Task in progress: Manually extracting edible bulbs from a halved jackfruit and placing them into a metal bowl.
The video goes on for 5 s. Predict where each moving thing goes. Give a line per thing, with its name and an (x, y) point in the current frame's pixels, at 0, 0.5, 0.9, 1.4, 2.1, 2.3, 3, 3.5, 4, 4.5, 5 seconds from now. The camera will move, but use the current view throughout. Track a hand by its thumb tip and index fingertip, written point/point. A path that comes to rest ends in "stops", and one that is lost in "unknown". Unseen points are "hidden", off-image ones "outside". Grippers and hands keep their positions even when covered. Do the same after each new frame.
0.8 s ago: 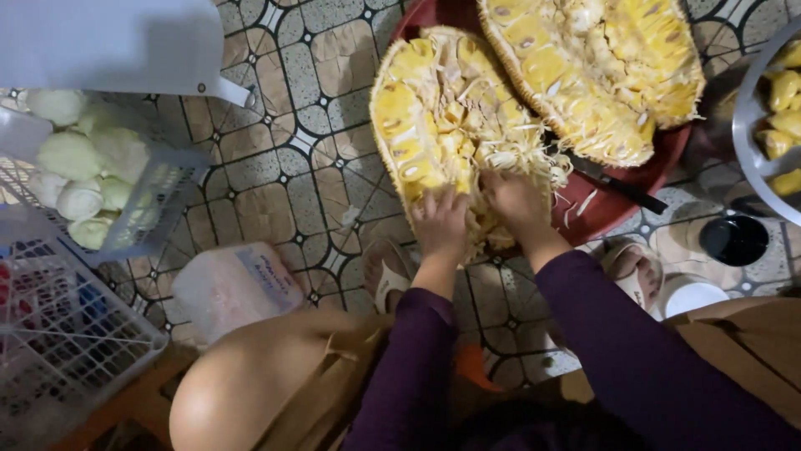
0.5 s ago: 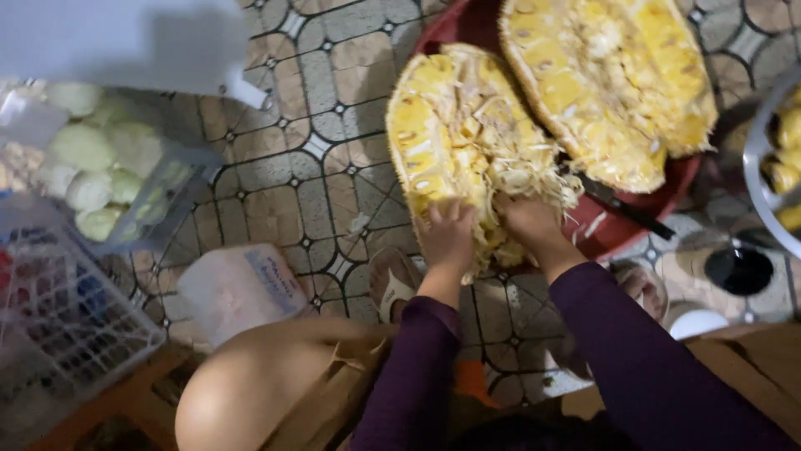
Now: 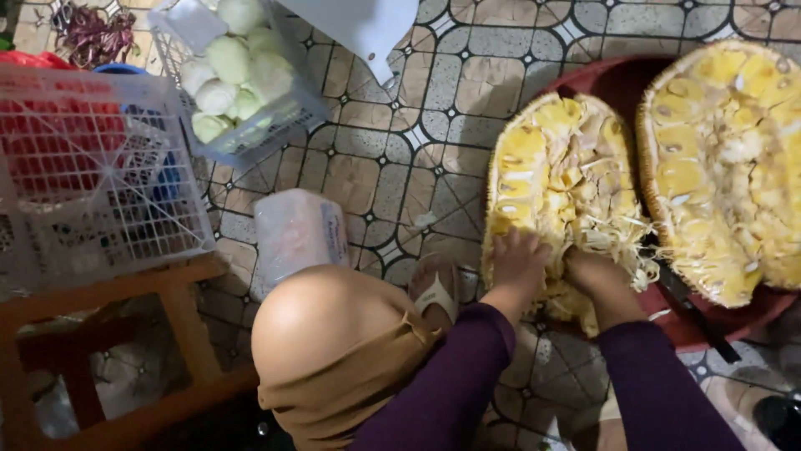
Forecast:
yellow jackfruit bulb: hidden hidden (766, 231) (684, 247) (647, 254) (647, 231) hidden hidden hidden hidden hidden
left hand: (538, 274)/(543, 260) (538, 277)/(547, 254) (691, 237)/(701, 265) (724, 216)/(795, 319) (763, 234)/(774, 313) (740, 203)/(781, 273) (690, 207)/(698, 185) (699, 263)/(674, 227) (572, 207)/(569, 210) (581, 264)/(576, 254) (560, 273)/(575, 252)
right hand: (563, 264)/(573, 255) (575, 279)/(578, 264) (759, 262)/(780, 221) (760, 309)/outside (742, 304)/(769, 307) (767, 301)/(779, 307) (732, 240)/(729, 225) unknown

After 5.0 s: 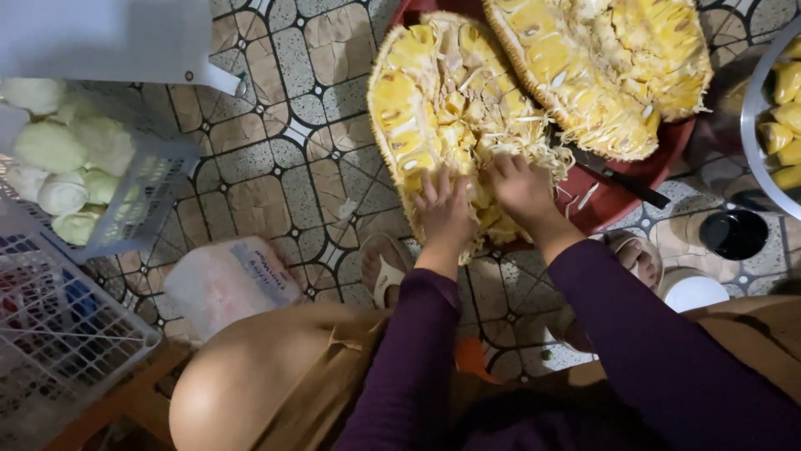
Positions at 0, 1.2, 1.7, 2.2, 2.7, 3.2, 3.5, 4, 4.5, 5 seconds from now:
yellow jackfruit bulb: hidden hidden (581, 153) (608, 180) (571, 161) (587, 202) (584, 212) (541, 196) (554, 199) (577, 199)
left hand: (464, 212)/(468, 187) (466, 207)/(464, 182) (550, 168)/(542, 171) (656, 204)/(641, 195) (597, 199)/(579, 188) (596, 186)/(598, 186) (601, 184)/(612, 181) (530, 146)/(557, 170) (600, 199)/(569, 170) (570, 179)/(593, 163)
right hand: (497, 174)/(494, 170) (490, 185)/(491, 182) (570, 134)/(581, 102) (638, 171)/(634, 146) (604, 160)/(582, 137) (619, 176)/(600, 160) (615, 185)/(600, 166) (640, 170)/(615, 144) (609, 165)/(591, 164) (653, 146)/(636, 148)

